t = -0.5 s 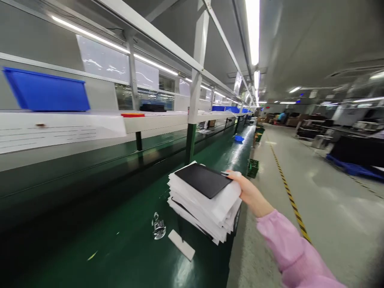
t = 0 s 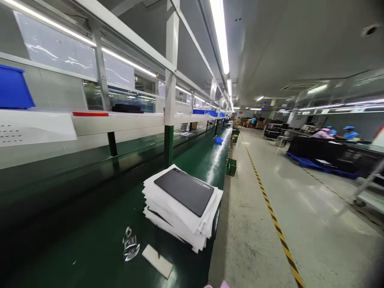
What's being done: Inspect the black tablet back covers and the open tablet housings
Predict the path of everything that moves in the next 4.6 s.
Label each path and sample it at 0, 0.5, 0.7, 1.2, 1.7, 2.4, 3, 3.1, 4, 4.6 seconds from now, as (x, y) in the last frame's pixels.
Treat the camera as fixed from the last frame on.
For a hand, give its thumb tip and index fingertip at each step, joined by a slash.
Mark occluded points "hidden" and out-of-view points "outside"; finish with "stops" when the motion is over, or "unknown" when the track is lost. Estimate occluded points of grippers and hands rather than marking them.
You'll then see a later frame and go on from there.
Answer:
black tablet back cover: (144, 236) outside outside outside outside outside outside outside outside outside
white foam sheet: (153, 242) outside outside outside outside outside outside outside outside outside

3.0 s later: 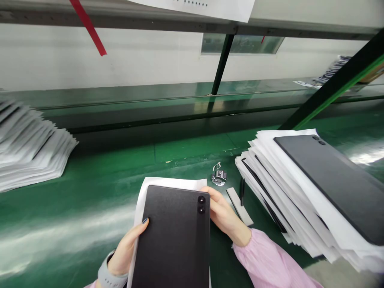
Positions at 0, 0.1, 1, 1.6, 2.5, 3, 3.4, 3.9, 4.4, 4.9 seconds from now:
black tablet back cover: (174, 244) (174, 243) (172, 241) (175, 242) (173, 242) (173, 241) (173, 240) (168, 217) (168, 217) (168, 212)
white foam sheet: (172, 239) (172, 239) (172, 238) (174, 239) (173, 239) (173, 238) (173, 237) (168, 227) (170, 230) (171, 222)
left hand: (153, 222)/(158, 225) (154, 221)/(159, 223) (153, 215)/(156, 212) (156, 215)/(165, 215) (153, 216)/(155, 215) (153, 216)/(159, 209) (153, 215)/(158, 212) (143, 208)/(154, 207) (142, 209)/(149, 206) (140, 204)/(152, 202)
right hand: (202, 195)/(199, 202) (203, 195)/(199, 201) (202, 192)/(200, 197) (199, 190)/(197, 195) (202, 194)/(199, 198) (205, 197)/(200, 200) (203, 193)/(198, 196) (188, 204)/(186, 200) (194, 200)/(187, 184) (191, 205)/(185, 199)

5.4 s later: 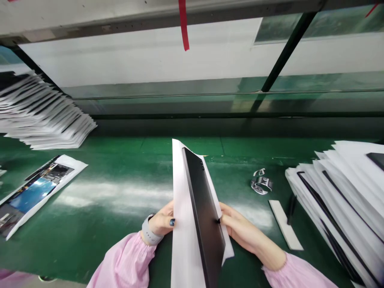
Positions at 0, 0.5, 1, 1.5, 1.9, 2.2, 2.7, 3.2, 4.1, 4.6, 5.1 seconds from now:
black tablet back cover: (204, 216) (209, 189) (214, 215) (201, 202) (202, 199) (196, 193) (200, 187) (225, 173) (196, 190) (196, 191) (204, 199)
white foam sheet: (193, 216) (208, 184) (218, 206) (199, 194) (204, 203) (195, 199) (195, 196) (200, 210) (192, 200) (196, 201) (206, 209)
left hand: (174, 225)/(186, 209) (184, 222)/(194, 200) (185, 240)/(186, 229) (180, 219)/(189, 202) (173, 189)/(187, 193) (182, 190)/(188, 189) (180, 185)/(188, 184) (181, 187)/(199, 189) (182, 190)/(192, 192) (180, 188)/(191, 189) (178, 188)/(194, 189)
right hand: (215, 223)/(206, 211) (225, 203)/(223, 190) (228, 209)/(225, 201) (226, 210)/(227, 197) (228, 212)/(219, 190) (228, 199)/(233, 184) (239, 195)/(226, 185) (241, 202)/(242, 180) (221, 220)/(207, 221) (232, 212)/(224, 201) (234, 193)/(226, 183)

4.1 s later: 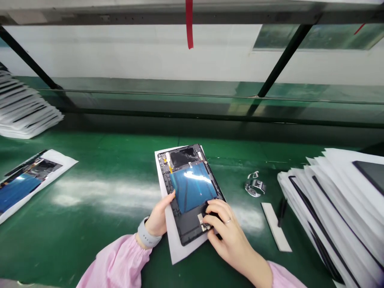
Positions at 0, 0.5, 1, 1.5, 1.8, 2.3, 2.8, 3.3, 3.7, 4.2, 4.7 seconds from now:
black tablet back cover: (192, 191) (193, 193) (200, 201) (202, 203) (205, 206) (209, 205) (209, 208) (215, 212) (214, 213) (207, 208) (212, 221)
white foam sheet: (188, 202) (192, 203) (202, 212) (204, 211) (207, 214) (213, 213) (217, 210) (224, 207) (223, 207) (210, 213) (214, 220)
left hand: (179, 192)/(188, 193) (176, 189)/(187, 190) (175, 189)/(190, 191) (174, 187)/(193, 192) (178, 189)/(195, 196) (185, 205)/(188, 189) (187, 202)/(189, 191) (192, 209)/(193, 196) (191, 208)/(192, 195) (185, 211)/(186, 188) (184, 217)/(186, 189)
right hand: (216, 222)/(203, 223) (228, 215)/(220, 203) (230, 196)/(222, 185) (232, 202)/(225, 191) (229, 202)/(222, 194) (231, 199)/(226, 194) (236, 208)/(229, 199) (247, 225)/(229, 200) (244, 224)/(230, 199) (228, 200)/(229, 185) (239, 200)/(238, 177)

